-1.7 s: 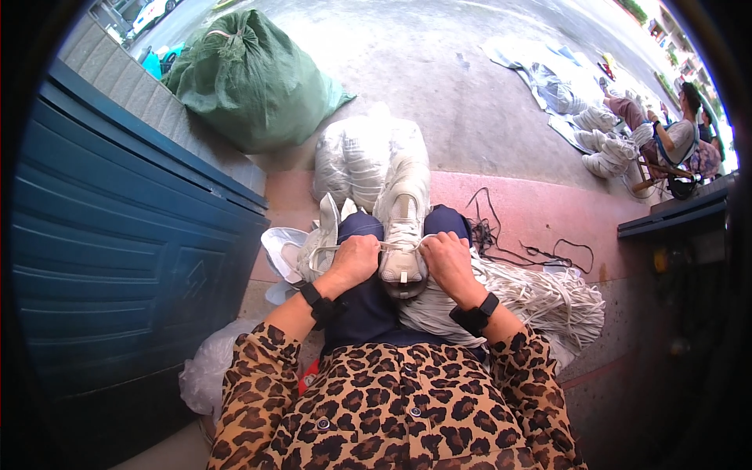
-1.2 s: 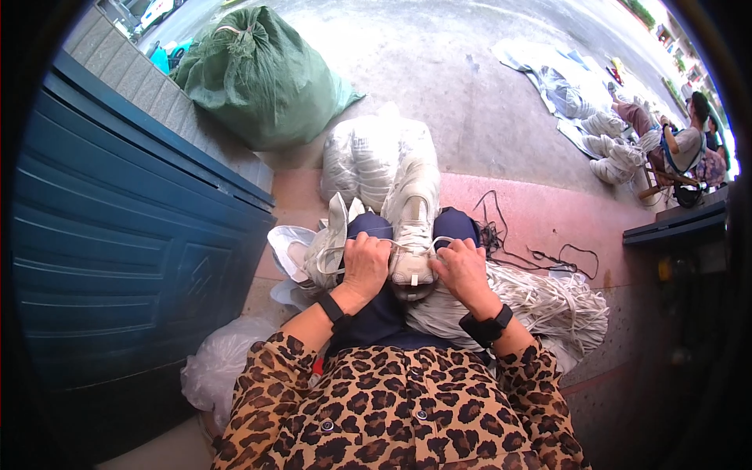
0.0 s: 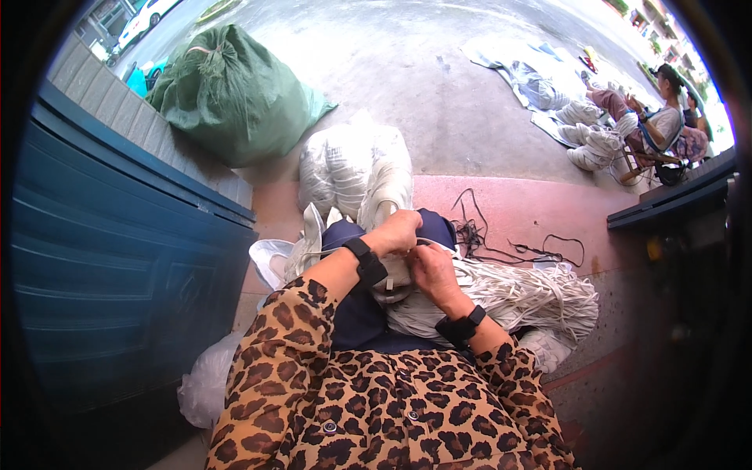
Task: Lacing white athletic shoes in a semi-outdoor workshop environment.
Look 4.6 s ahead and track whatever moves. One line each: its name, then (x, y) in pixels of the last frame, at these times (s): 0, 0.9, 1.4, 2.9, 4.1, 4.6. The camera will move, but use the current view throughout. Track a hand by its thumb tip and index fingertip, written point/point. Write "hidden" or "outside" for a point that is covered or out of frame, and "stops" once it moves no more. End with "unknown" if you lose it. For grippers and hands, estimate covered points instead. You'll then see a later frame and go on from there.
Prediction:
stack of white shoe uppers: (388, 229) (393, 241) (389, 243) stops
flat white shoelace: (421, 241) (451, 255) (413, 253) (383, 257) (413, 239) (423, 248)
left hand: (410, 240)/(419, 225) (379, 228)/(385, 215) (406, 241)/(407, 237) (358, 255)/(367, 248) (367, 248)/(366, 244) (411, 292)/(417, 286)
right hand: (415, 262)/(414, 259) (711, 244)/(695, 258) (417, 267)/(417, 261) (386, 279)/(389, 278) (604, 169)/(605, 203) (554, 134)/(531, 144)

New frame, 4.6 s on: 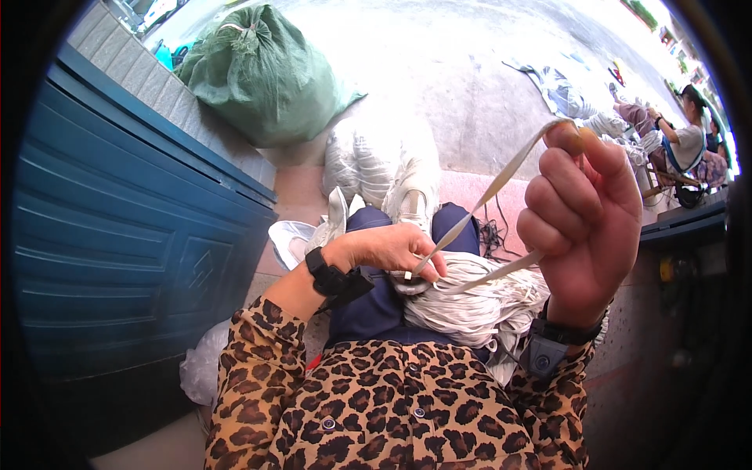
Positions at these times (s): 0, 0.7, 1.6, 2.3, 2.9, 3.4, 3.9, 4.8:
stack of white shoe uppers: (412, 223) (412, 223) (412, 223) (407, 232) (407, 231) (413, 231) (413, 237) (412, 240)
flat white shoelace: (452, 235) (417, 233) (410, 245) (410, 243) (411, 243) (420, 245) (420, 237) (408, 250)
left hand: (432, 282)/(438, 278) (275, 146)/(285, 153) (374, 253)/(378, 252) (384, 248)/(381, 250) (389, 260)/(384, 252) (409, 252)/(406, 245) (420, 227)/(415, 224) (383, 245)/(384, 241)
right hand: (592, 129)/(574, 134) (627, 176)/(618, 177) (445, 261)/(442, 260) (431, 255)/(434, 251) (434, 259)/(441, 258) (440, 255)/(440, 250) (430, 263)/(426, 254) (411, 270)/(415, 272)

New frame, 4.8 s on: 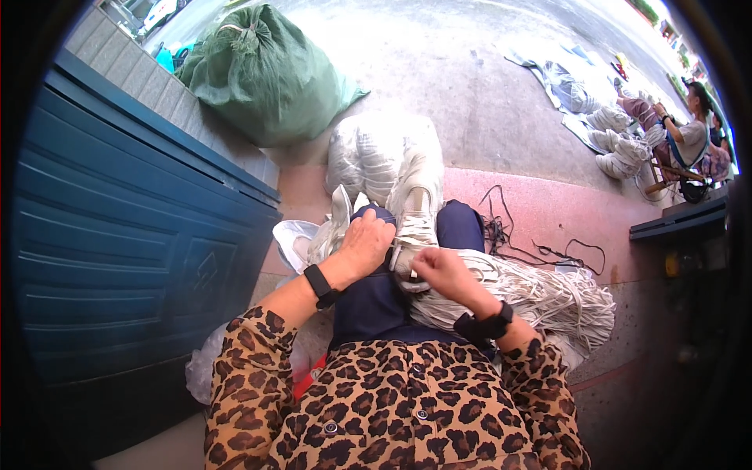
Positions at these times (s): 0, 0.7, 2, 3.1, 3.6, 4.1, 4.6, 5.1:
stack of white shoe uppers: (415, 233) (416, 221) (417, 219) (413, 226) (413, 224) (420, 208) (416, 211) (423, 205)
flat white shoelace: (411, 243) (407, 236) (423, 229) (412, 240) (402, 243) (407, 237) stops
left hand: (387, 238)/(388, 235) (379, 237)/(380, 233) (334, 144)/(348, 148) (383, 247)/(381, 249) (380, 256)/(374, 250) (388, 259)/(387, 254) (389, 259)/(390, 253) (400, 252)/(401, 247)
right hand: (415, 264)/(419, 266) (407, 268)/(412, 263) (621, 191)/(611, 202) (446, 257)/(445, 252) (429, 260)/(430, 255) (419, 259)/(421, 253) (418, 259)/(418, 250) (409, 250)/(409, 245)

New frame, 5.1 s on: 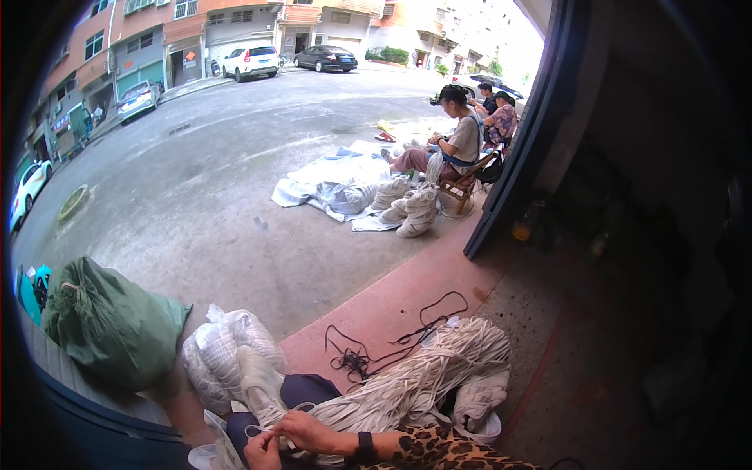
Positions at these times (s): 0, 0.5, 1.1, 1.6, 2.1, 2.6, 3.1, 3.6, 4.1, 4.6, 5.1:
stack of white shoe uppers: (264, 399) (262, 397) (261, 400) (262, 398) (261, 398) (258, 399) (253, 396) (257, 413) stops
white shoe upper with grey stripes: (222, 444) (222, 444) (222, 444) (222, 444) (222, 444) (222, 444) (222, 444) (225, 450) (226, 441) (220, 439) (234, 459)
left hand: (276, 439)/(275, 434) (272, 430)/(274, 427) (271, 434)/(269, 428) (276, 431)/(273, 430) (277, 429)/(274, 427) (275, 424)/(272, 421) (271, 419)/(269, 415) outside/(221, 469) (229, 466)/(233, 465) (226, 469)/(228, 469) outside
right hand: (280, 434)/(277, 431) (276, 429)/(273, 425) (276, 432)/(272, 429) (280, 425)/(270, 413) (283, 423)/(272, 410) (284, 421)/(274, 410) (276, 421)/(266, 410) (290, 425)/(298, 425) (279, 448)/(284, 446) outside outside

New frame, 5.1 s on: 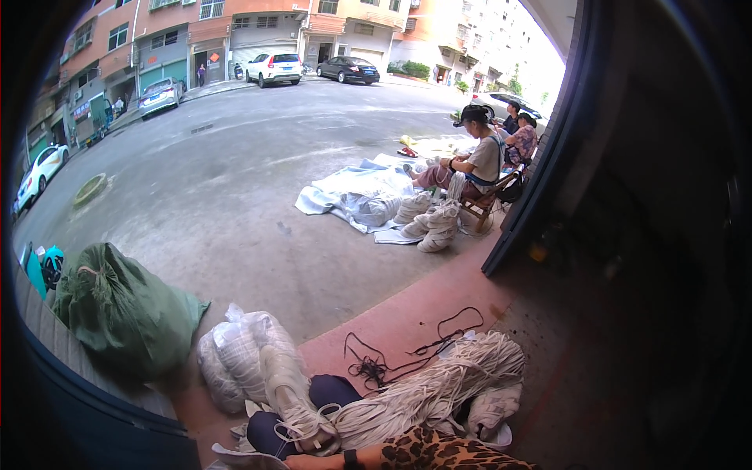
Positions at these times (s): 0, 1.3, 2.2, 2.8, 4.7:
stack of white shoe uppers: (296, 409) (310, 420) (299, 407) (302, 409) (290, 392)
white shoe upper with grey stripes: (244, 458) (306, 431) (281, 418) (291, 419) (281, 406)
left hand: outside outside/(305, 451) (295, 452)/(282, 443) (303, 462)/(296, 448) (303, 445)/(291, 429)
right hand: outside (317, 403)/(306, 410) (334, 432)/(325, 447) (327, 420)/(319, 428) (317, 401)/(309, 398)

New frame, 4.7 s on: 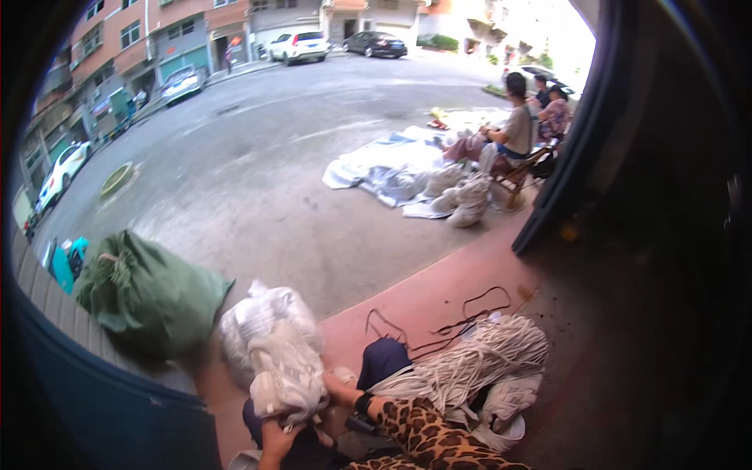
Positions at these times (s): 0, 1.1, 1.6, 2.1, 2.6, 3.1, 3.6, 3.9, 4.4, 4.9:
stack of white shoe uppers: (289, 374) (267, 363) (252, 373) (155, 377) (141, 396) (270, 380) (282, 399) (278, 392) (284, 390) (288, 388)
white shoe upper with grey stripes: (286, 385) (264, 377) (232, 382) (124, 393) (121, 419) (260, 383) (276, 406) (271, 397) (282, 396) (287, 394)
left hand: (305, 427)/(293, 410) (286, 421)/(276, 406) (249, 411)/(242, 399) (144, 415)/(146, 409) (158, 451)/(151, 441) (291, 425)/(274, 409) (311, 446)/(281, 425) (304, 431)/(288, 423) (320, 429)/(306, 424) (319, 431)/(312, 420)
right hand: (327, 378)/(319, 375) (299, 360)/(307, 369) (290, 358)/(294, 357) (186, 337)/(188, 340) (169, 355)/(168, 353) (306, 375)/(295, 382) (310, 383)/(309, 391) (318, 377)/(315, 385) (297, 410)/(299, 386) (309, 413)/(301, 388)

